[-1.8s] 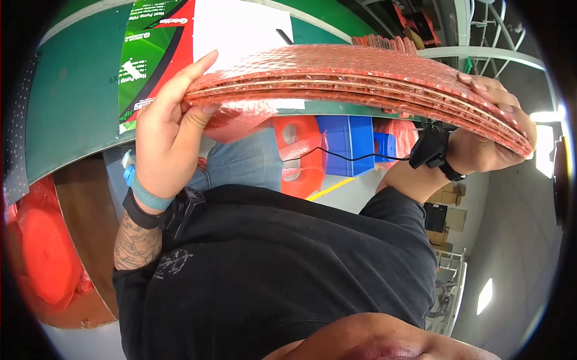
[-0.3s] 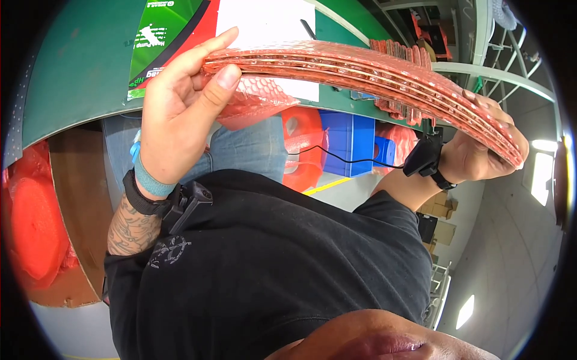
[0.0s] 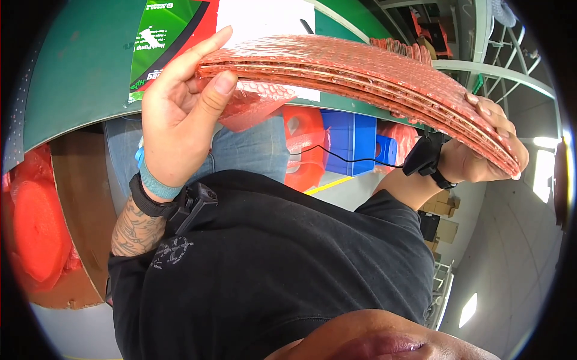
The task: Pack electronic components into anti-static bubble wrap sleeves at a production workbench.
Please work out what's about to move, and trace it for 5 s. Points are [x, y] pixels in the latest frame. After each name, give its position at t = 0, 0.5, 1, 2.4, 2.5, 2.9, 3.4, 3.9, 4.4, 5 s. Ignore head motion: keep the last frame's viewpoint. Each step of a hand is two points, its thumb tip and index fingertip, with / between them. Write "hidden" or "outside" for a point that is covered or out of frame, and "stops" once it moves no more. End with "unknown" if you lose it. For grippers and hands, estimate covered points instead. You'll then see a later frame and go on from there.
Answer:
stack of panels in pink bubble wrap: [370, 75] [363, 74] outside [453, 91] [462, 96] outside [227, 31] [231, 37] [232, 43] [230, 13]
left hand: [232, 75]/[228, 30] [225, 78]/[224, 32] [274, 16]/[276, 11] [397, 160]/[434, 143] [377, 191]/[419, 157] [269, 139]/[279, 83] [232, 133]/[241, 97] [208, 93]/[240, 89] [202, 93]/[230, 91] [235, 114]/[238, 109]
right hand: [485, 138]/[507, 124] [491, 135]/[502, 122] [496, 50]/[517, 42] unknown

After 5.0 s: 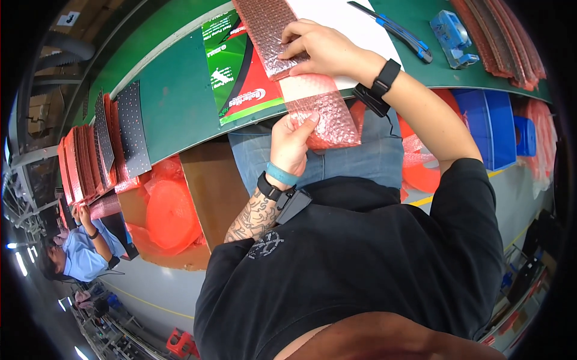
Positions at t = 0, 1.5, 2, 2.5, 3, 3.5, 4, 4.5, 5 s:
blue and black utility knife: [395, 31] [395, 31] [385, 34] [404, 22] stops
left hand: [316, 115]/[320, 109] [302, 93]/[286, 69] [301, 99]/[285, 71] [301, 103]/[284, 70] [308, 96]/[304, 77] [452, 61]/[472, 24] [454, 64]/[475, 37] [455, 61]/[475, 34] unknown
right hand: [297, 70]/[284, 56] [332, 72]/[313, 68] [391, 37]/[377, 30] [347, 69]/[339, 52] [332, 122]/[321, 107] [467, 46]/[468, 54] [467, 48]/[471, 52] [476, 60]/[478, 67] [474, 59]/[481, 72]

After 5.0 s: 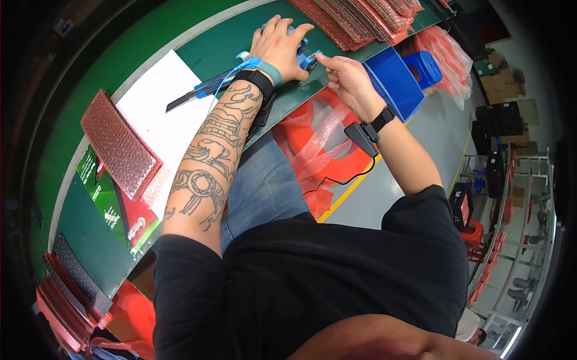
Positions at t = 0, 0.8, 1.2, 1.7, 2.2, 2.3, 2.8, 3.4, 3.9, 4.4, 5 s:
stack of panels in pink bubble wrap: [120, 144] [120, 144] [120, 144] [120, 144] [120, 144] [120, 144] [123, 149] [132, 148] [146, 169] [145, 166] [140, 169]
right hand: [318, 54]/[331, 63] [320, 51]/[336, 64] [315, 52]/[329, 65] [313, 66]/[320, 77] [292, 123]/[301, 132] [239, 130]/[249, 136] [87, 112]/[89, 105] [100, 122]/[102, 113] [112, 130]/[114, 122] [109, 131]/[111, 125] [104, 113]/[108, 110]

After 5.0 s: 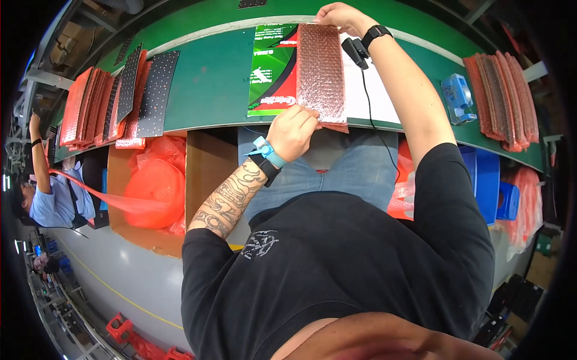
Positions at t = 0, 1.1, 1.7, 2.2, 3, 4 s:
stack of panels in pink bubble wrap: [320, 72] [311, 64] [317, 63] [315, 64] [355, 45] [532, 100]
left hand: [315, 125]/[318, 118] [312, 115]/[311, 111] [324, 123]/[314, 112] [317, 105]/[306, 102] [344, 53]/[351, 56] [502, 64]/[498, 67]
right hand: [316, 19]/[320, 20] [322, 120]/[327, 114] [326, 118]/[330, 100] [340, 56]/[350, 53] [383, 68]/[367, 66] [543, 133]/[542, 128]

